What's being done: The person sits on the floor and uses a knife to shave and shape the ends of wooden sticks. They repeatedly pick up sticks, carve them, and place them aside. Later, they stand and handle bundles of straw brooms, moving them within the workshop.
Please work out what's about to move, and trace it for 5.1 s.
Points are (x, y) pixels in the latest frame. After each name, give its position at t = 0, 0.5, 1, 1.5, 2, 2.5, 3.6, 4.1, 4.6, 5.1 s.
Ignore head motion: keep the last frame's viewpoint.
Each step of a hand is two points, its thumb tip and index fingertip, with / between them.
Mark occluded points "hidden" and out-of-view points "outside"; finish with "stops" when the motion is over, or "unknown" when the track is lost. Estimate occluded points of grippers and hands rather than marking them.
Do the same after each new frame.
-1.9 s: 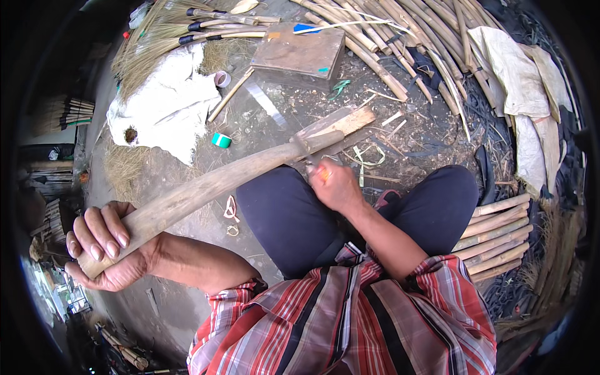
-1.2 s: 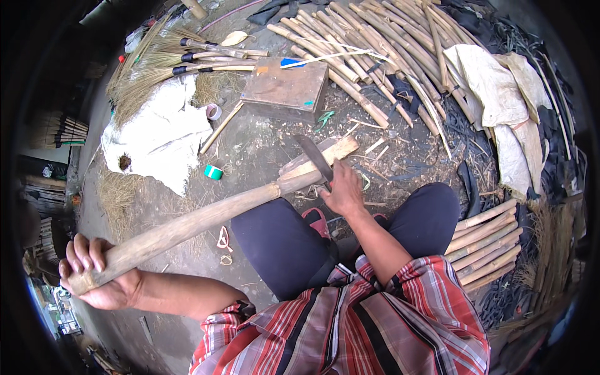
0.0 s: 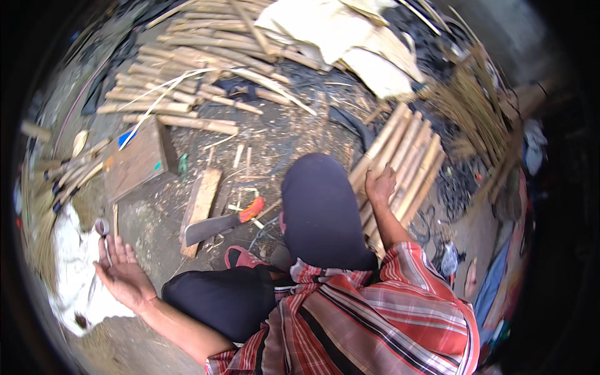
knife with orange handle: (225, 222) (225, 222) (225, 222) (225, 222) (222, 221) (206, 221) (161, 183) (148, 182) (155, 178) (157, 175)
tan bamboo stick: (183, 122) (183, 122) (181, 121) (180, 141) (129, 220) (136, 222) (148, 210) (150, 206) (156, 203) (157, 207)
left hand: (93, 262)/(102, 238) (125, 227)/(139, 220) (131, 221)/(143, 215) (184, 222)/(156, 199) (93, 254)/(95, 247) (79, 264)/(78, 257) (89, 263)/(109, 246) (91, 283)/(105, 242) (88, 259)/(117, 241) (88, 274)/(109, 248)
right hand: (371, 170)/(390, 164) (222, 119)/(229, 111) (209, 127)/(212, 123) (191, 133)/(199, 148) (242, 219)/(242, 200) (239, 230)/(247, 213) (187, 215)/(197, 213) (184, 215)/(190, 210) (189, 211)/(197, 206) (191, 209)/(199, 206)

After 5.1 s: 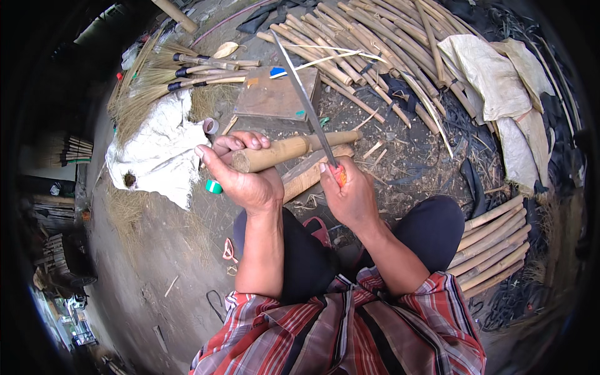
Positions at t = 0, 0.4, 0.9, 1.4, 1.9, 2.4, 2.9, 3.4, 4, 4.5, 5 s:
knife with orange handle: (314, 122) (306, 120) (304, 130) (332, 128) (362, 147) (339, 118) (350, 115) (334, 112) (363, 150) (340, 137) (381, 155)
tan bamboo stick: (298, 147) (292, 150) (290, 151) (298, 159) (293, 156) (301, 157) (308, 154) (317, 151) (318, 156) (314, 138) (264, 136)
left hand: (193, 156)/(234, 150) (198, 145)/(246, 147) (214, 141)/(249, 144) (242, 123)/(279, 133) (234, 119)/(276, 127) (233, 125)/(266, 128) (230, 128)/(264, 131) (214, 141)/(258, 127) (216, 135)/(259, 130) (236, 114)/(254, 109) (163, 129)/(175, 123)
right hand: (324, 168)/(331, 170) (321, 172)/(328, 174) (324, 176)/(334, 174) (339, 171)/(353, 174) (355, 179)/(365, 185) (342, 175)/(350, 176) (356, 185)/(362, 180) (345, 184)/(353, 183) (357, 180)/(365, 183) (349, 178)/(357, 177) (365, 163)/(388, 151)

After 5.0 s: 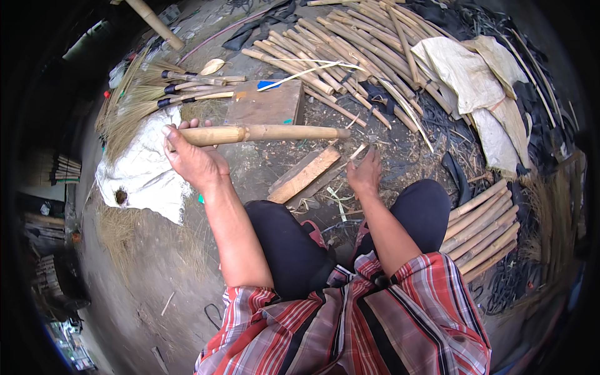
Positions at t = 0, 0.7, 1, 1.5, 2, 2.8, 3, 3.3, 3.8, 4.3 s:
knife with orange handle: (366, 156) (348, 192) (348, 192) (348, 192) (348, 192) (348, 192) (348, 192) (348, 192) (351, 186) (323, 161)
tan bamboo stick: (262, 133) (485, 155) (496, 220) (484, 227) hidden hidden hidden hidden hidden hidden
long bamboo stick with a joint: hidden hidden hidden hidden (333, 68) (311, 72) (300, 93) (264, 101) (224, 192) (224, 196)
left hand: (168, 130)/(177, 126) (206, 126)/(226, 120) (222, 131)/(235, 127) (219, 136)/(232, 132) (249, 131)/(265, 135) (275, 140)/(275, 136) (309, 162)/(307, 131) (250, 122)/(236, 116) (94, 235)/(102, 214) (91, 253)/(99, 223)
right hand: (351, 163)/(372, 150) (463, 205)/(463, 213) (467, 252)/(470, 261) (459, 218)/(475, 219) (360, 113)/(365, 106) (341, 110)/(341, 120) (325, 140)/(328, 155) (353, 116)/(348, 127) (336, 212)/(351, 205) (326, 193)/(330, 194)

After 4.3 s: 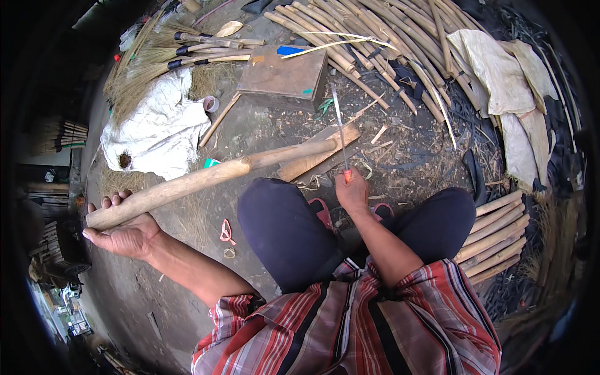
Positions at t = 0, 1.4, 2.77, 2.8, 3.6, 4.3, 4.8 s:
knife with orange handle: (342, 139) (310, 139) (235, 163) (245, 158) (238, 162) (245, 148) (230, 167)
long bamboo stick with a joint: (230, 170) (185, 185) (187, 196) stops
left hand: (83, 235)/(92, 200) (92, 258)/(104, 232) (113, 256)/(129, 239) (113, 257)/(130, 239) (112, 274)/(127, 240) (103, 243)/(132, 240) (103, 261)/(126, 236)
right hand: (341, 173)/(344, 174) (321, 171)/(327, 171) (262, 183)/(270, 185) (264, 181)/(271, 183) (263, 187)/(275, 189) (263, 179)/(274, 182) (259, 186)/(269, 187)

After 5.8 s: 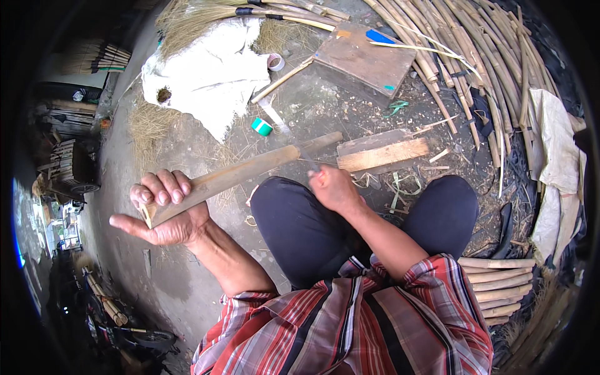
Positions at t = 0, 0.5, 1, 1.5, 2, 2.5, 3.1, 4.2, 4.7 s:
knife with orange handle: (291, 138) (290, 143) (348, 131) (368, 133) (368, 133) (368, 133) (368, 133) (368, 133) (362, 132)
long bamboo stick with a joint: (248, 169) (257, 175) (236, 177) (386, 59) (500, 302) hidden hidden hidden hidden
thick bamboo stick with a knot: (403, 34) (403, 34) (403, 34) (403, 34) (403, 34) (403, 34) (400, 32) (337, 143) (229, 155)
left hand: (112, 224)/(150, 205) (119, 223)/(158, 219) (84, 278)/(107, 269) (73, 215)/(82, 139) (261, 72)/(281, 66) (294, 82)/(315, 84) (353, 96)/(363, 104) (165, 118)/(196, 95) (124, 189)/(126, 178)
right hand: (312, 176)/(321, 181) (314, 176)/(324, 182) (349, 155)/(363, 132) (458, 134)/(479, 119) (477, 293)/(469, 295) (482, 167)/(489, 166) (426, 83)/(432, 75) (473, 202)/(464, 191) (381, 156)/(378, 138)

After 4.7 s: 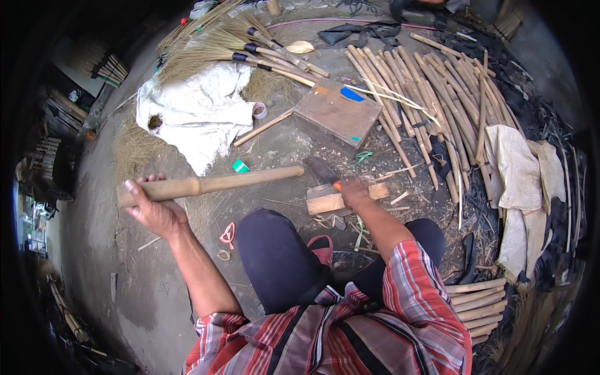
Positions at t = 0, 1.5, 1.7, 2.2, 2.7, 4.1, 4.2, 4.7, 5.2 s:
knife with orange handle: (330, 178) (268, 182) (235, 190) (282, 172) (276, 191) (327, 188) (328, 181) (308, 200) (251, 202)
thick bamboo stick with a knot: (216, 184) (238, 196) (242, 195) (240, 187) (250, 196) (219, 184) (205, 182) (205, 184) (215, 184)
left hand: (126, 188)/(126, 181) (136, 216)/(162, 202) (133, 221)/(163, 195) (132, 214)/(166, 194) (142, 210)/(178, 189) (96, 205)/(125, 198) (72, 217)/(101, 208) (97, 197)/(118, 188) (123, 196)/(150, 181)
right hand: (346, 199)/(344, 184) (277, 216)/(286, 216) (271, 225)/(278, 221) (285, 212)/(293, 211) (284, 221)/(293, 218) (327, 208)/(333, 213) (325, 202)/(330, 206) (304, 216)/(307, 224) (250, 219)/(258, 213)

